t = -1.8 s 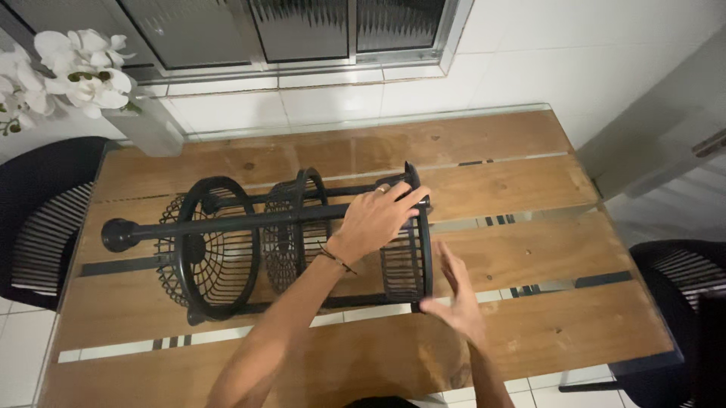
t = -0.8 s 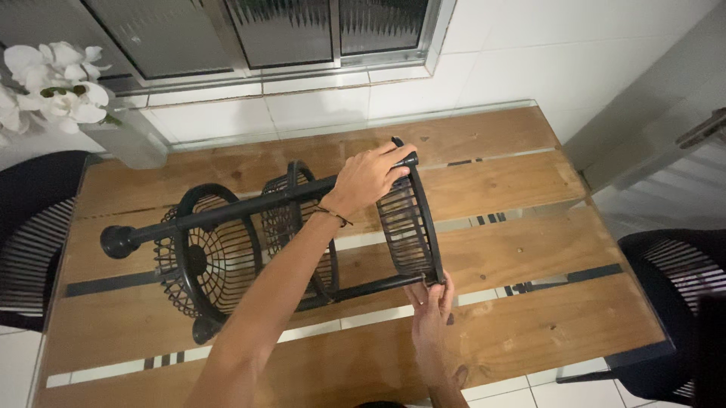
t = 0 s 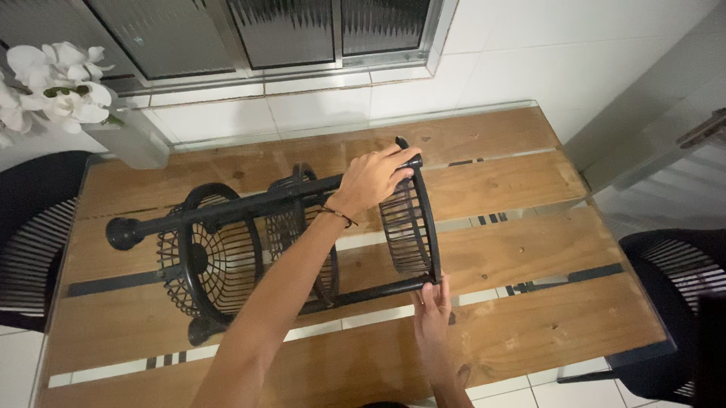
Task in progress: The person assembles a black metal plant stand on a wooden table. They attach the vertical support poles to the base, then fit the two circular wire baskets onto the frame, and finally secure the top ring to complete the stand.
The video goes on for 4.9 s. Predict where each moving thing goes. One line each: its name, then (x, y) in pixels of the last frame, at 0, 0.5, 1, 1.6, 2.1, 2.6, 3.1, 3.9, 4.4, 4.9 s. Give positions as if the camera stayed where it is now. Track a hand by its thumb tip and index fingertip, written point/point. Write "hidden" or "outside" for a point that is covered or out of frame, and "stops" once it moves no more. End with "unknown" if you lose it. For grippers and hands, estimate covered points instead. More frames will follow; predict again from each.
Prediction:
black three-tier basket stand: (293, 238) (289, 237) (289, 240) (299, 216) (294, 212) (295, 219) (297, 229) (297, 218) stops
left hand: (411, 173)/(418, 151) (402, 163)/(410, 143) (402, 156)/(405, 135) (405, 276)/(400, 255) (401, 265)/(396, 247) (403, 255)/(399, 239) (404, 230)/(403, 217) (418, 201)/(441, 186) (416, 194)/(437, 177) (417, 196)/(437, 178)
right hand: (427, 284)/(433, 264) (430, 284)/(434, 266) (418, 293)/(433, 269) (421, 269)/(434, 250) (430, 259)/(431, 244) (426, 259)/(429, 240) (427, 253)/(437, 220) (404, 283)/(414, 267) (410, 275)/(415, 279) (417, 282)/(411, 272)

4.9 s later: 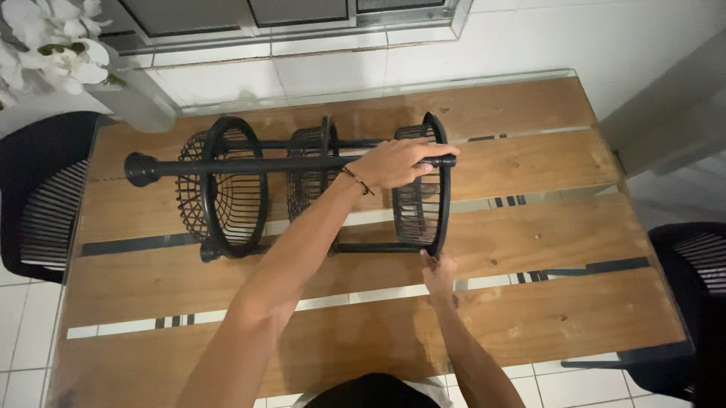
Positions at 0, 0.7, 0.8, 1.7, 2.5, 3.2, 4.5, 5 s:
black three-tier basket stand: (309, 186) (307, 187) (310, 187) (308, 197) (333, 182) (349, 156) (320, 196) (325, 133)
left hand: (429, 171)/(453, 153) (430, 172)/(453, 154) (433, 168)/(456, 148) (430, 152)/(453, 137) (410, 82)/(430, 42) (226, 47)/outside (392, 157)/(345, 50) (379, 207)/(359, 139)
right hand: (424, 260)/(419, 249) (423, 259)/(431, 252) (423, 259)/(432, 253) (416, 259)/(429, 252) (471, 218)/(498, 201) (447, 212)/(490, 175) (343, 124)/(375, 48) (351, 190)/(377, 153)

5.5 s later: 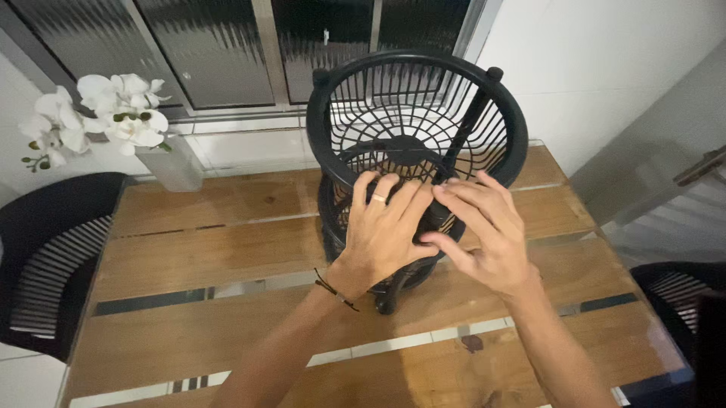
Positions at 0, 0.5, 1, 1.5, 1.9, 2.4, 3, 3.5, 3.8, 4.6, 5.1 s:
black three-tier basket stand: (399, 187) (403, 184) (407, 181) (371, 201) (366, 237) (356, 249) (351, 255) (348, 275) (349, 281) stops
left hand: (440, 240)/(430, 188) (454, 224)/(439, 190) (442, 236)/(422, 211) (451, 241)/(424, 225) (446, 276)/(424, 257) (448, 296)/(422, 284) (448, 300)/(433, 273) (458, 258)/(458, 239) (454, 276)/(435, 258) (459, 301)/(432, 287) (459, 299)/(433, 284)
right hand: (421, 240)/(438, 192) (427, 232)/(449, 198) (421, 215)/(438, 194) (474, 205)/(468, 181) (460, 217)/(446, 223) (453, 249)/(446, 240) (451, 300)/(447, 295) (494, 314)/(485, 301) (486, 215)/(456, 231) (484, 248)/(459, 263) (472, 242)/(456, 251)

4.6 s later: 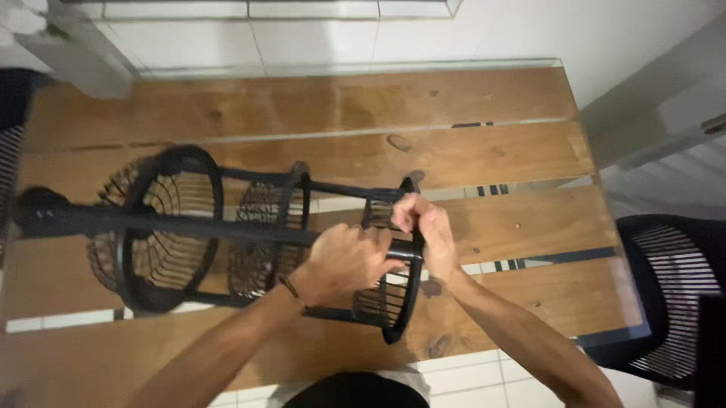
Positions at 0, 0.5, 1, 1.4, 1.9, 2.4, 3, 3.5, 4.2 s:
black three-tier basket stand: (261, 244) (265, 240) (279, 229) (271, 248) (276, 258) (272, 263) (289, 223) (316, 146) (235, 115)
left hand: (400, 267)/(373, 248) (399, 267)/(373, 245) (390, 221)/(380, 192) (394, 187)/(387, 167) (410, 221)/(400, 193) (412, 235)/(395, 214) (390, 169)/(372, 149) (230, 25)/(232, 11) (389, 191)/(429, 48)
right hand: (432, 217)/(406, 225) (431, 197)/(412, 205) (412, 266)/(411, 226) (397, 309)/(405, 270) (452, 148)/(416, 162) (451, 167)/(408, 170) (463, 161)/(452, 162) (451, 100)/(446, 125) (320, 123)/(297, 60)

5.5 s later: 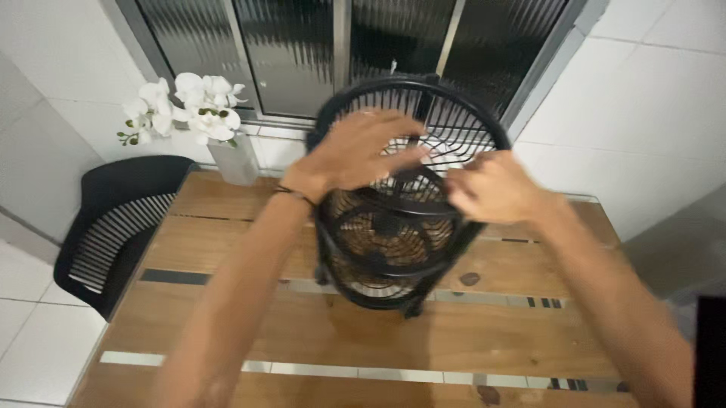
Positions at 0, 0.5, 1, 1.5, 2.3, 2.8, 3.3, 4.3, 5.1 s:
black three-tier basket stand: (399, 198) (437, 212) (455, 210) (447, 209) (501, 231) (509, 225) (512, 229) (490, 223) (478, 214)
left hand: (426, 159)/(425, 128) (450, 220)/(461, 201) (470, 237)/(482, 207) (500, 246)/(499, 227) (485, 189)/(484, 182) (501, 208)/(500, 178) (493, 211)/(500, 183) (438, 183)/(441, 179) (489, 213)/(487, 187)
right hand: (461, 190)/(475, 193) (407, 177)/(408, 157) (393, 188)/(394, 196) (392, 191)/(398, 156) (486, 158)/(474, 133) (455, 159)/(446, 169) (449, 177)/(444, 172) (539, 242)/(547, 217) (498, 213)/(497, 186)

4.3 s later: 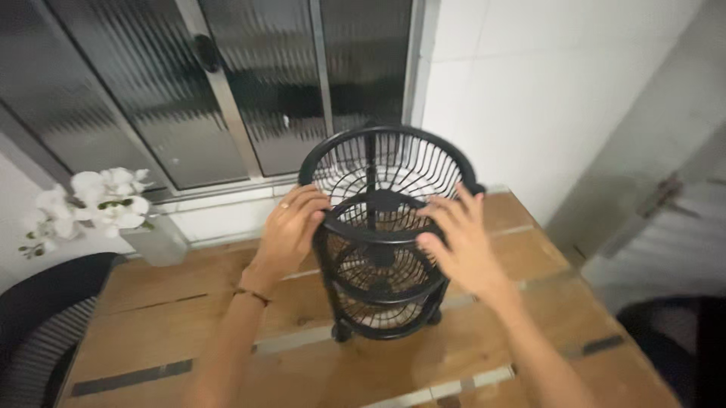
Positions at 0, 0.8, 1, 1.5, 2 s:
black three-tier basket stand: (383, 232) (369, 227) (361, 227) stops
left hand: (320, 211)/(325, 206) (368, 224)/(361, 202) (364, 221)/(355, 193) (363, 224)/(353, 185) (364, 227)/(349, 189)
right hand: (421, 237)/(424, 213) (378, 222)/(373, 199) (377, 222)/(373, 191) (375, 222)/(375, 184) (374, 225)/(376, 186)

